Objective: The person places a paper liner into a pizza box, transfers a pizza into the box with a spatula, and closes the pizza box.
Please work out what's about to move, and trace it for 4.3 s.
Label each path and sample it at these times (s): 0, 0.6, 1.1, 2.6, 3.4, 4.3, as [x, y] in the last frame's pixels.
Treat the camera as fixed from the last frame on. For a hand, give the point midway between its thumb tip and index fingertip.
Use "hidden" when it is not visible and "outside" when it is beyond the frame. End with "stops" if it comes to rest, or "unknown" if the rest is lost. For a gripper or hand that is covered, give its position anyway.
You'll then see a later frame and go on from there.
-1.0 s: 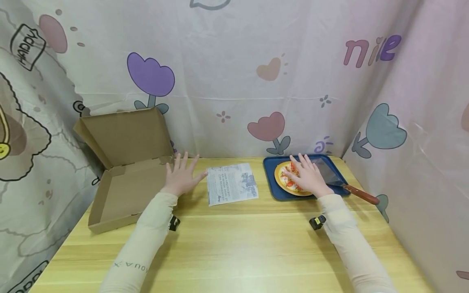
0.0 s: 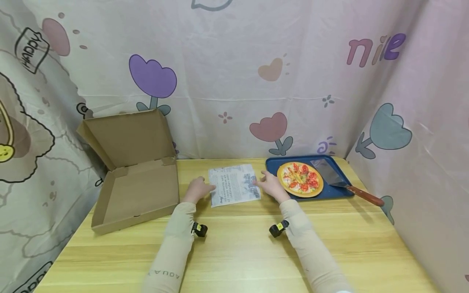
printed paper liner: [234, 185] [234, 185] [233, 184] [233, 185] [233, 179] [232, 170]
left hand: [203, 184] [205, 189] [206, 190] [205, 186] [195, 174] [142, 170]
right hand: [254, 176] [252, 179] [251, 180] [248, 188] [250, 184] [251, 176]

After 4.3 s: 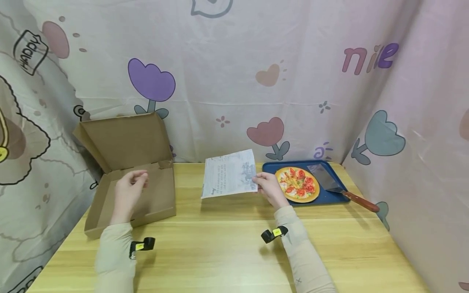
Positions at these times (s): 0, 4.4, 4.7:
printed paper liner: [229, 173] [137, 186] [135, 189]
left hand: [138, 173] [79, 216] unknown
right hand: [247, 180] [151, 183] [147, 186]

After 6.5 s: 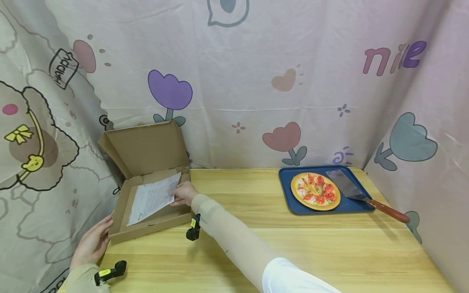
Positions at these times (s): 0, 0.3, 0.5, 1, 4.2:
right hand: [164, 193] [165, 195] [164, 195] [165, 191] [241, 188]

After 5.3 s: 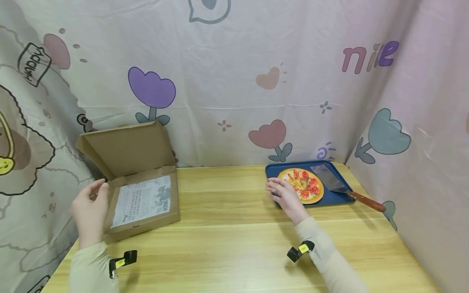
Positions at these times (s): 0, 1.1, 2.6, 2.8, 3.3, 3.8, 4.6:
left hand: [95, 183] [173, 161] [246, 178] [252, 182] [264, 183] [269, 188] [269, 189]
right hand: [265, 182] [317, 177] [339, 180] [340, 180] [344, 181] [347, 181] [355, 198]

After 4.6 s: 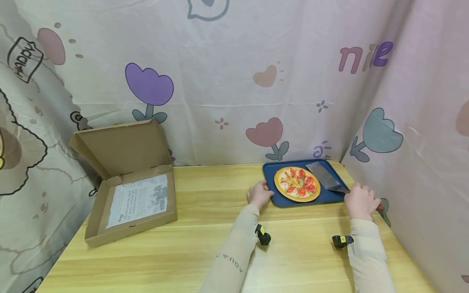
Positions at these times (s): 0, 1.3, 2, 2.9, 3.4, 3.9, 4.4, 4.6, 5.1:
metal spatula with wooden handle: [342, 189] [348, 184] hidden [362, 175] [357, 178] [357, 180] [354, 179] [349, 179] [344, 178]

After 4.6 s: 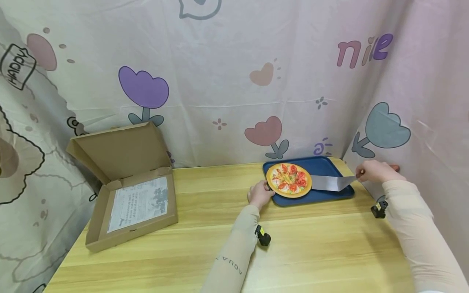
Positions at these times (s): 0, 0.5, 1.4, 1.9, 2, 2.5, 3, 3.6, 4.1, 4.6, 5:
metal spatula with wooden handle: [347, 181] [343, 179] [332, 179] [328, 179] [327, 179] [320, 179] [320, 180] [321, 180] [322, 181] [325, 183] [326, 184]
right hand: [358, 181] [355, 179] [343, 179] [337, 180] [336, 180] [329, 181] [326, 181] [330, 182] [331, 184] [332, 186] [333, 189]

